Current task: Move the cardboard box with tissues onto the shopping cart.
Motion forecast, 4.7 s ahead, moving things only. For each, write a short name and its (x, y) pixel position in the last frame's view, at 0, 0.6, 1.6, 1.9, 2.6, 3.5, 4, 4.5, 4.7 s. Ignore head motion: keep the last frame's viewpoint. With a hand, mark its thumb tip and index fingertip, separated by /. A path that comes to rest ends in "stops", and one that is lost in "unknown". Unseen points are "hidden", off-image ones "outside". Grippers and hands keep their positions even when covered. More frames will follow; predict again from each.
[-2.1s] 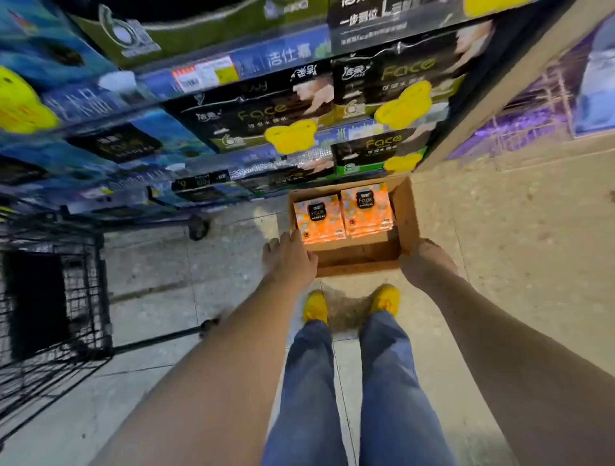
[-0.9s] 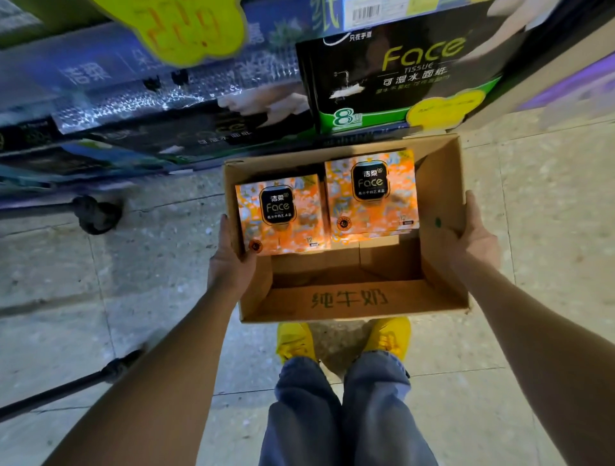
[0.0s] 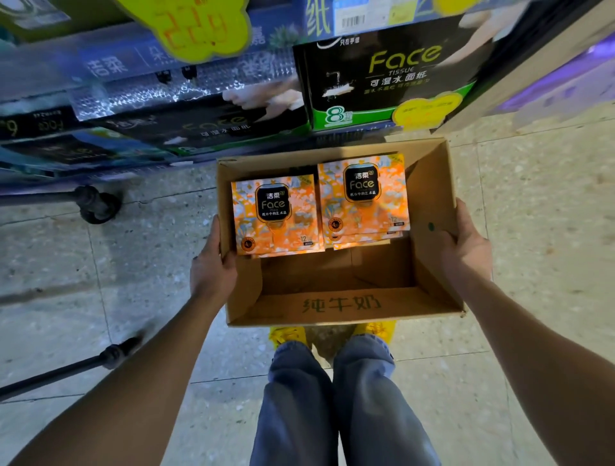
open cardboard box: (338, 233) (327, 345) hidden hidden hidden hidden hidden hidden hidden
orange Face tissue pack: (363, 196) (418, 238) hidden hidden hidden hidden hidden hidden hidden
orange Face tissue pack: (275, 214) (131, 273) hidden hidden hidden hidden hidden hidden hidden
left hand: (232, 248)/(212, 214) (30, 356)/outside unknown
right hand: (447, 234)/(459, 198) outside unknown

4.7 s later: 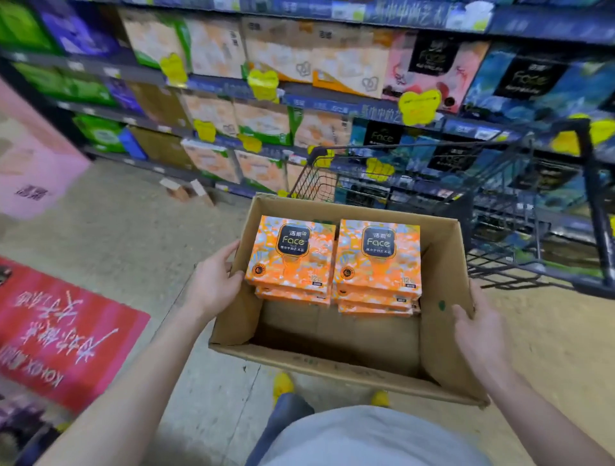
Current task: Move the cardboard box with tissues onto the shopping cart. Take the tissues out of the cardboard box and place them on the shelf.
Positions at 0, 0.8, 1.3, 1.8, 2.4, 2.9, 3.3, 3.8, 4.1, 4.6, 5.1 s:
open cardboard box: (350, 300) (339, 240) (366, 189) (407, 153) (408, 176) (388, 201) (379, 210) stops
orange Face tissue pack: (378, 256) (388, 200) (410, 144) (438, 119) (433, 150) (409, 181) (399, 192) (401, 204) (401, 201) (401, 199) (400, 205)
orange Face tissue pack: (291, 254) (281, 175) (310, 127) (359, 106) (372, 134) (358, 166) (352, 179) (355, 191) stops
left hand: (239, 276)/(239, 241) (235, 183)/(243, 153) (263, 141)/(266, 109) (314, 121)/(313, 97) (333, 144)/(334, 127) (325, 171)/(325, 159) (322, 183)/(322, 173) (326, 192)/(323, 183) (335, 189)/(324, 176) (354, 183)/(341, 171) (374, 177)/(361, 164)
right hand: (457, 309)/(469, 279) (459, 273)/(491, 246) (494, 191)/(518, 161) (514, 147)/(534, 124) (490, 174)/(505, 160) (456, 200)/(465, 192) (442, 210)/(450, 202) (439, 222)/(445, 217) (435, 214)/(441, 217) (406, 198)/(422, 197) (402, 201)/(419, 208)

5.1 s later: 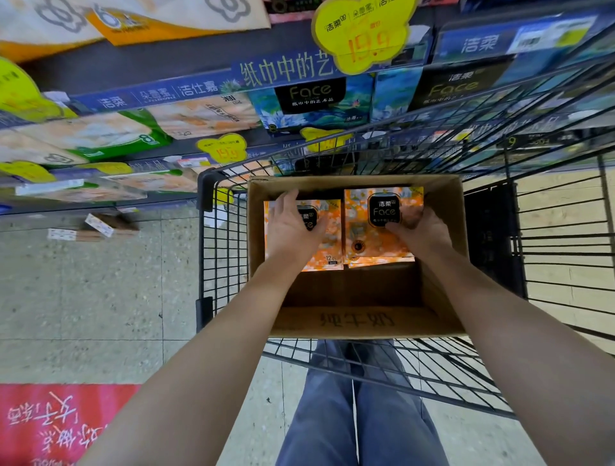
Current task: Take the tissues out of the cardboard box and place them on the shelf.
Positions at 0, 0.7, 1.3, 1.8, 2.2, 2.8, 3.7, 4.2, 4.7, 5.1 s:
orange Face tissue pack: (383, 224) (388, 227) (393, 170) (197, 48) hidden hidden hidden hidden hidden hidden
left hand: (325, 215)/(293, 189) (366, 233)/(339, 207) (359, 199)/(326, 139) (149, 117)/(19, 8) unknown
right hand: (386, 224)/(417, 213) (396, 229)/(422, 206) (417, 172)/(435, 150) (232, 21)/outside unknown

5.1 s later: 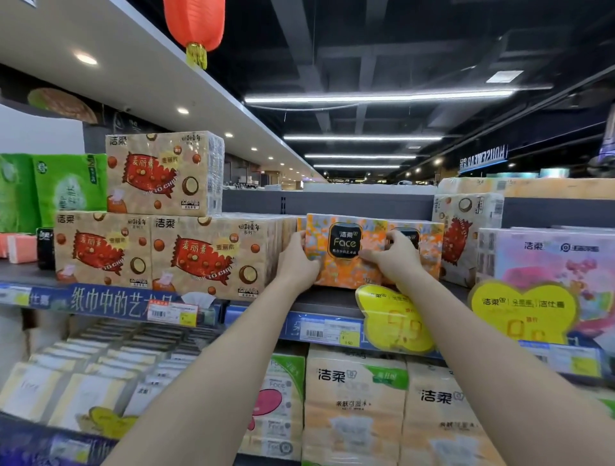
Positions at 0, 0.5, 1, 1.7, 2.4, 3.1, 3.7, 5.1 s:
orange Face tissue pack: (346, 251) (337, 252) (332, 253) (327, 255) stops
left hand: (320, 258)/(309, 233) (307, 263)/(302, 248) (301, 257)/(292, 246) (339, 259)/(336, 237) outside unknown
right hand: (361, 249)/(380, 233) (353, 256)/(372, 232) (349, 256)/(365, 237) (373, 256)/(376, 232) outside unknown

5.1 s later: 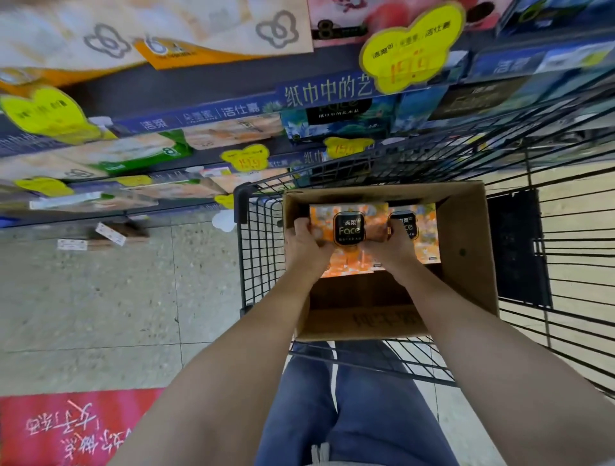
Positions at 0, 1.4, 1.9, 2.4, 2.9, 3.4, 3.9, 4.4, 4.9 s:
orange Face tissue pack: (349, 239) outside hidden hidden hidden hidden hidden hidden hidden
left hand: (331, 244)/(310, 222) outside unknown
right hand: (359, 244)/(380, 224) outside unknown

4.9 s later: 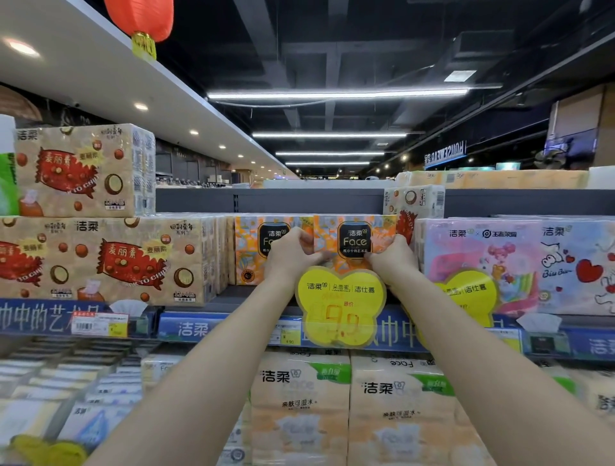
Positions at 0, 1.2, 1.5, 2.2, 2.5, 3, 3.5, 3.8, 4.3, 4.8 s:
left hand: (333, 253)/(311, 243) (322, 245)/(307, 254) (320, 223)/(309, 217) (456, 329)/(430, 295) outside unknown
right hand: (367, 252)/(388, 242) (360, 242)/(397, 225) (358, 225)/(376, 199) (508, 325)/(497, 299) outside unknown

